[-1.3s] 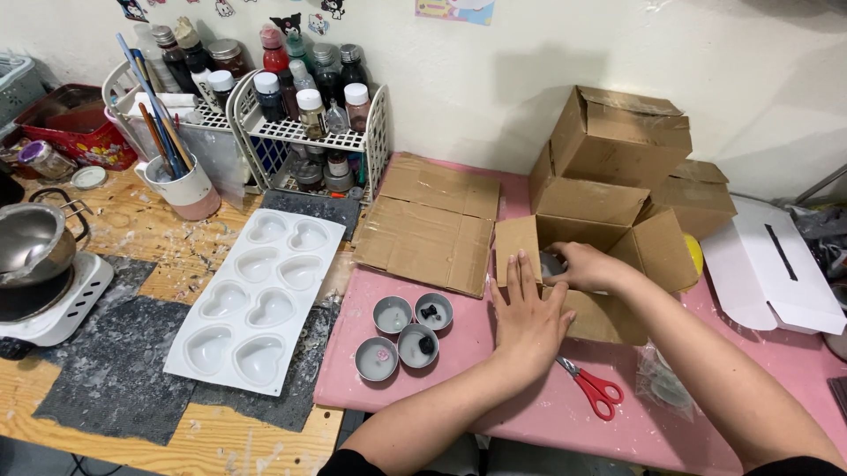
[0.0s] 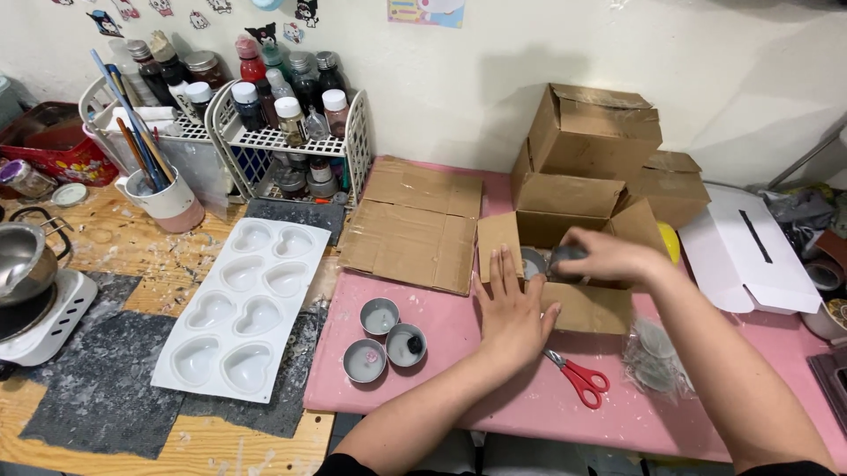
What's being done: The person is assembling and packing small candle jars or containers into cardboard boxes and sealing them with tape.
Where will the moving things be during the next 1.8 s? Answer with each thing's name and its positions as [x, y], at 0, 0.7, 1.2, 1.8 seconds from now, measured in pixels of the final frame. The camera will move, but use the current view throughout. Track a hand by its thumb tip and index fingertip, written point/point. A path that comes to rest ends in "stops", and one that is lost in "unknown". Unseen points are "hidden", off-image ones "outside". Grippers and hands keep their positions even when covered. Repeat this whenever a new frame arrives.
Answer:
small round gray candle tin with black decoration: [568, 262] [551, 264] [541, 273] [538, 278]
right hand: [559, 268]/[566, 252] [538, 276]/[546, 265] [532, 263]/[540, 267] [557, 279]/[553, 275]

